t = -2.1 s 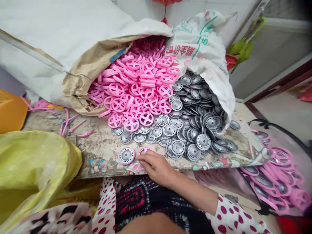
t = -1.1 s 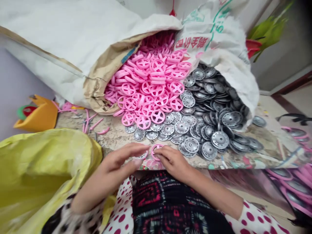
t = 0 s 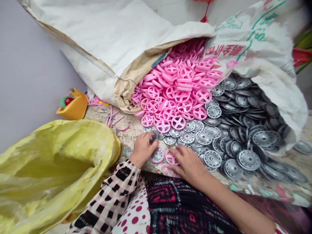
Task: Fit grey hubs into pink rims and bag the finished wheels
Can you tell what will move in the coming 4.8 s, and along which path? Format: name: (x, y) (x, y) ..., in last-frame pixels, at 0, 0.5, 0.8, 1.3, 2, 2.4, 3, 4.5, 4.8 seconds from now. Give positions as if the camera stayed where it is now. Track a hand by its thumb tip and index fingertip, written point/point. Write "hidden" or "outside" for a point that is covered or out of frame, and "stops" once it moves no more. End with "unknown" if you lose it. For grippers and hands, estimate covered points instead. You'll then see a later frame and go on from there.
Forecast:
pink spoked rim: (172, 157) (173, 158) (173, 157) (173, 158) (173, 158) (157, 154) (157, 155) hidden hidden
grey hub disc: (153, 138) (171, 145) (173, 156) (173, 157) (172, 160) (157, 155) (157, 155) hidden hidden
pink spoked rim: (163, 125) (163, 125) (163, 125) (163, 125) (163, 125) (163, 125) (164, 125) (163, 147) (172, 152)
grey hub disc: hidden hidden hidden hidden hidden hidden hidden (163, 146) (172, 153)
left hand: (156, 140)/(154, 135) (164, 149)/(167, 145) (165, 165)/(163, 154) (158, 159)/(159, 151) (175, 159)/(175, 155) (160, 154)/(159, 151) (155, 153)/(153, 148) (163, 150)/(161, 144) (173, 158)/(170, 146)
right hand: (170, 165)/(170, 150) (177, 146)/(173, 146) (178, 152)/(174, 149) (171, 164)/(170, 148) (175, 156)/(171, 152) (168, 150)/(165, 149) (165, 131)/(165, 132) (170, 161)/(162, 152) (174, 151)/(171, 146)

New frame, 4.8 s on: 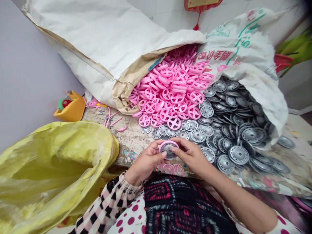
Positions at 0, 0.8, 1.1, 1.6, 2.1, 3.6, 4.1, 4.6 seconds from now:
pink spoked rim: hidden hidden hidden (133, 129) (132, 129) (171, 156) stops
grey hub disc: (146, 129) (146, 129) (146, 129) (146, 129) (145, 130) (171, 155) stops
pink spoked rim: (174, 123) (174, 123) (174, 123) (174, 123) (174, 123) (174, 123) (174, 123) (152, 131)
left hand: (170, 154)/(167, 144) (144, 132)/(144, 129) (143, 128)/(143, 125) (134, 135)/(134, 136) (133, 134)/(133, 134) (157, 141)/(158, 137) (160, 143)/(163, 141) (151, 134)/(148, 132)
right hand: (171, 148)/(168, 143) (174, 152)/(171, 147) (171, 152)/(168, 150) (157, 136)/(155, 138) (145, 131)/(144, 131) (174, 152)/(171, 147) (177, 129)/(175, 130) (167, 135)/(165, 132)

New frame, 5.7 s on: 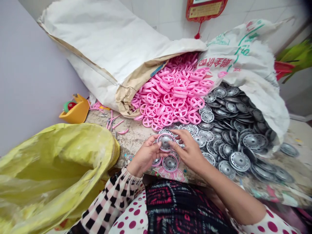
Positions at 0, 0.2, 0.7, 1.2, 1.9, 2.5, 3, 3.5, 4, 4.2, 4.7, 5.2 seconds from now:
pink spoked rim: (170, 162) (170, 162) (170, 162) (170, 163) (171, 157) (147, 146) (141, 150) (141, 152) (141, 154) (141, 154) (140, 152) (142, 154)
grey hub disc: (170, 162) (170, 162) (170, 162) (170, 163) (171, 157) (147, 145) (141, 150) (141, 151) (141, 153) (141, 153) (140, 151) (142, 153)
pink spoked rim: (166, 142) (170, 146) (156, 143) (141, 150) (142, 151) (141, 155) hidden hidden hidden hidden hidden hidden
grey hub disc: (166, 141) (170, 147) (156, 143) (141, 150) (142, 151) (141, 154) hidden hidden hidden hidden hidden hidden
grey hub disc: hidden hidden hidden hidden hidden hidden (164, 135) (164, 135) (169, 153) (171, 157) (172, 153) hidden
left hand: (164, 143)/(162, 138) (174, 154)/(169, 142) (159, 146)/(156, 140) (140, 149)/(139, 145) (139, 146)/(139, 142) (147, 148)/(145, 138) (142, 150)/(141, 144) (140, 149)/(138, 143) (144, 139)/(143, 133) (146, 140)/(143, 132) (144, 153)/(138, 143) (145, 156)/(139, 144)
right hand: (170, 142)/(169, 132) (171, 144)/(168, 139) (170, 151)/(169, 143) (170, 171)/(167, 155) (172, 165)/(168, 151) (161, 167)/(160, 144) (168, 155)/(165, 150) (166, 139)/(163, 136) (174, 156)/(170, 153) (174, 159)/(172, 159) (175, 156)/(174, 149) (149, 169)/(148, 148)

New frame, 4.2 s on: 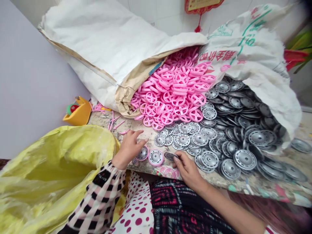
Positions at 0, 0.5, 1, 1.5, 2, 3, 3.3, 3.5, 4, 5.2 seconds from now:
pink wheel with grey hub: (156, 159) (156, 159) (154, 161) (149, 157) (140, 155) hidden hidden hidden hidden hidden
pink spoked rim: (156, 157) (156, 157) (154, 159) (151, 156) (140, 154) hidden hidden hidden hidden hidden
pink spoked rim: hidden hidden hidden hidden hidden hidden hidden hidden (156, 126) (155, 156)
left hand: (146, 139)/(143, 131) (145, 153)/(139, 143) (146, 155)/(140, 144) (146, 154)/(145, 144) (141, 150)/(142, 140) unknown
right hand: (175, 158)/(173, 158) (176, 155)/(175, 147) (150, 168)/(149, 147) (145, 162)/(145, 147) (138, 160)/(135, 137) (142, 179)/(134, 161) (148, 175)/(141, 161) (157, 164)/(152, 157) (173, 158)/(169, 151) (172, 155)/(173, 155)

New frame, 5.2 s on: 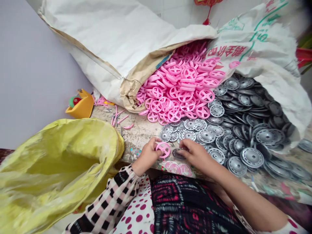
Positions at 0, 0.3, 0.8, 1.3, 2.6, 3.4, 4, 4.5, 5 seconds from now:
grey hub disc: (178, 153) (174, 150) (171, 154) (164, 152) stops
pink spoked rim: (163, 150) (173, 149) (171, 153) (164, 153) stops
pink spoked rim: hidden hidden hidden hidden (180, 119) (182, 141) (186, 155) (186, 157) (186, 159)
grey hub disc: hidden hidden hidden hidden (191, 129) (181, 143) (186, 155) (186, 157) (187, 159)
left hand: (163, 153)/(161, 143) (173, 149)/(172, 144) (172, 150)/(170, 148) (159, 146)/(159, 140) (174, 121)/(173, 122) (182, 143)/(181, 141) (187, 162)/(184, 152) (180, 157)/(180, 148) (187, 112)/(186, 113)
right hand: (178, 150)/(179, 150) (176, 146)/(179, 147) (172, 150)/(170, 146) (164, 140)/(159, 132) (192, 128)/(195, 131) (182, 142)/(184, 136) (186, 153)/(184, 151) (218, 161)/(210, 150) (222, 157)/(212, 152)

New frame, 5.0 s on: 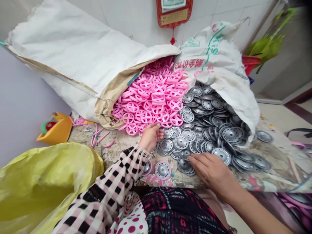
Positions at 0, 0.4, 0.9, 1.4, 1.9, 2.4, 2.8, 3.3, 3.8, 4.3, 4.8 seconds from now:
pink spoked rim: (146, 168) (146, 168) (146, 168) (146, 168) (146, 168) (146, 168) (146, 169) (145, 170) (130, 164) stops
pink spoked rim: hidden (163, 123) (166, 131) (173, 167) (167, 163) (164, 168) (143, 168) (146, 167) (131, 162) stops
grey hub disc: (185, 162) (187, 163) (192, 153) (174, 160) (166, 167) (162, 172) (143, 168) (145, 167) (130, 161) stops
left hand: (161, 124)/(161, 124) (160, 119)/(160, 119) (162, 138)/(159, 133) (167, 161)/(167, 152) (166, 166)/(162, 155) (164, 168)/(160, 161) (143, 165)/(143, 160) (148, 174)/(146, 155) (132, 166)/(131, 152) (133, 141)/(133, 136) (132, 136)/(133, 135)
right hand: (195, 165)/(187, 160) (192, 164)/(187, 158) (198, 152)/(195, 150) (178, 155)/(179, 158) (171, 164)/(172, 154) (165, 166)/(164, 162) (161, 179)/(159, 163) (161, 179)/(159, 164) (161, 182)/(159, 166) (159, 180)/(157, 165) (159, 181)/(157, 168)

